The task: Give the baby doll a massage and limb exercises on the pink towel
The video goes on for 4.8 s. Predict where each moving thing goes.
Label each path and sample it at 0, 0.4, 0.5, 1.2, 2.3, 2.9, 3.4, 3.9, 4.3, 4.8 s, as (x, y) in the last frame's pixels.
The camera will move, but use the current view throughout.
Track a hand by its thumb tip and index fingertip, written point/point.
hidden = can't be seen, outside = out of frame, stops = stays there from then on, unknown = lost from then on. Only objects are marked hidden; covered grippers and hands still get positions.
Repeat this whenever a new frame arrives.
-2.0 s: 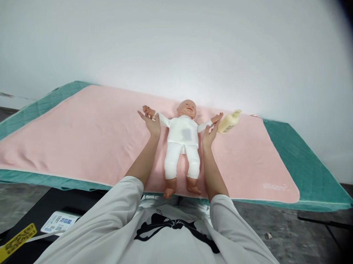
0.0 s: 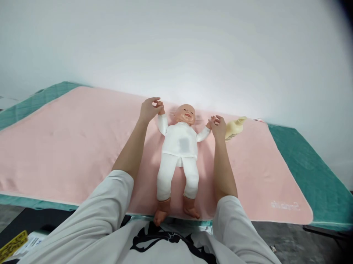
left hand: (161, 108)/(160, 99) (149, 125)/(150, 115) (145, 132)/(146, 122) (150, 157)/(149, 146) (164, 109)/(161, 98) (167, 118)/(168, 114) (166, 110)/(167, 106) (158, 118)/(155, 110) (152, 143)/(149, 132) (152, 157)/(147, 145)
right hand: (211, 120)/(215, 116) (218, 146)/(223, 139) (216, 154)/(221, 146) (209, 166)/(211, 158) (203, 118)/(203, 112) (194, 119)/(197, 116) (203, 121)/(205, 114) (217, 144)/(220, 136) (210, 164)/(215, 154) (208, 168)/(213, 158)

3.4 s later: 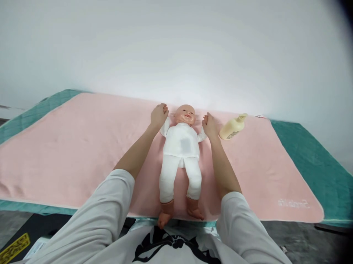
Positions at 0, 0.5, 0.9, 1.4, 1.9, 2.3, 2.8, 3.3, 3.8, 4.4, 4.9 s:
left hand: (166, 112)/(167, 107) (158, 120)/(155, 111) (153, 145)/(150, 134) (153, 159)/(149, 147) (148, 158)/(145, 148) (141, 135)/(133, 126) (157, 101)/(158, 105) (167, 116)/(166, 114) (168, 118)/(166, 117) (161, 110)/(156, 103) (147, 125)/(145, 121)
right hand: (203, 120)/(205, 113) (219, 143)/(221, 135) (213, 163)/(217, 154) (210, 168)/(215, 157) (212, 166)/(218, 156) (220, 147)/(232, 137) (210, 119)/(211, 112) (200, 122)/(199, 121) (199, 121)/(198, 121) (209, 120)/(214, 111) (212, 150)/(218, 143)

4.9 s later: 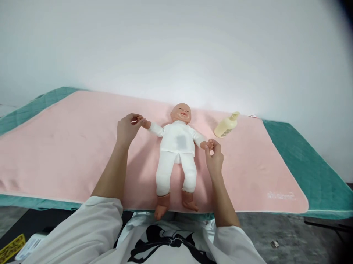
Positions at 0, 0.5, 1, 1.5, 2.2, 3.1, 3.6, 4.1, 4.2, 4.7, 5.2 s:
left hand: (144, 121)/(142, 118) (146, 152)/(145, 145) (152, 157)/(149, 149) (141, 138)/(134, 130) (159, 108)/(157, 108) (162, 112)/(160, 111) (160, 113)/(158, 107) (148, 140)/(146, 131) (147, 145)/(146, 136) (152, 156)/(145, 147) (141, 149)/(135, 141)
right hand: (206, 146)/(211, 140) (203, 161)/(208, 153) (203, 161)/(205, 154) (214, 148)/(219, 142) (199, 119)/(200, 114) (198, 120)/(198, 115) (203, 125)/(206, 117) (207, 154)/(212, 145) (205, 158)/(211, 148) (202, 161)/(207, 151) (213, 154)/(219, 146)

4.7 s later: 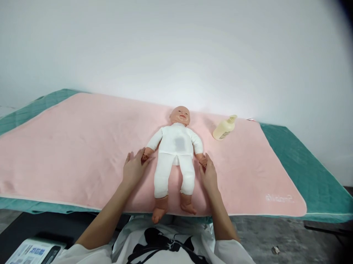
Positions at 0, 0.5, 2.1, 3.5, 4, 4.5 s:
left hand: (151, 157)/(144, 148) (140, 151)/(134, 142) (163, 121)/(162, 118) (143, 147)/(138, 138) (142, 153)/(142, 148) (134, 147)/(135, 138)
right hand: (201, 163)/(205, 153) (211, 156)/(217, 148) unknown

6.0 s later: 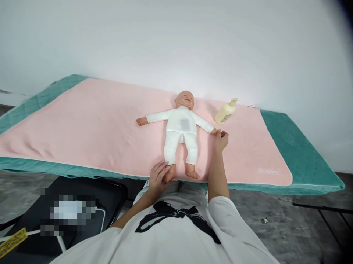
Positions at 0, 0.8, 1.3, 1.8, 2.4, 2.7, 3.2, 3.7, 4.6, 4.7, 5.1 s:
left hand: (175, 179)/(168, 168) (160, 176)/(154, 165) (155, 169)/(147, 159) (168, 156)/(160, 144) (177, 146)/(173, 137) (175, 145)/(169, 135) (162, 151)/(154, 142) (162, 166)/(157, 158) (160, 156)/(151, 146) (160, 152)/(149, 142) (168, 145)/(159, 136)
right hand: (221, 130)/(221, 131) (220, 130)/(221, 131) (216, 132)/(223, 130) (214, 123)/(217, 119) (193, 127)/(190, 121) (194, 128)/(192, 122) (211, 128)/(214, 123) (218, 133)/(219, 130) (217, 128)/(217, 129) (219, 126)/(219, 126) (207, 119)/(209, 115)

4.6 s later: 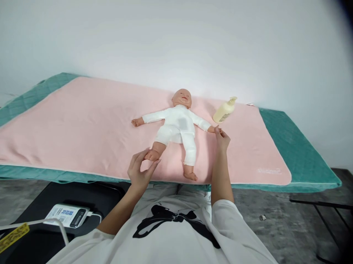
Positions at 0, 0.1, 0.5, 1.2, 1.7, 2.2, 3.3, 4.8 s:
left hand: (157, 159)/(147, 149) (157, 156)/(145, 145) (166, 147)/(156, 138) (173, 145)/(165, 136) (165, 154)/(156, 145) (155, 173)/(149, 163) (153, 178)/(148, 169) (172, 149)/(166, 139)
right hand: (216, 128)/(216, 129) (218, 126)/(218, 126) (206, 119)/(208, 115) (189, 128)/(187, 124) (210, 126)/(213, 120) (217, 128)/(218, 128) (220, 128)/(222, 128) (199, 125)/(198, 120)

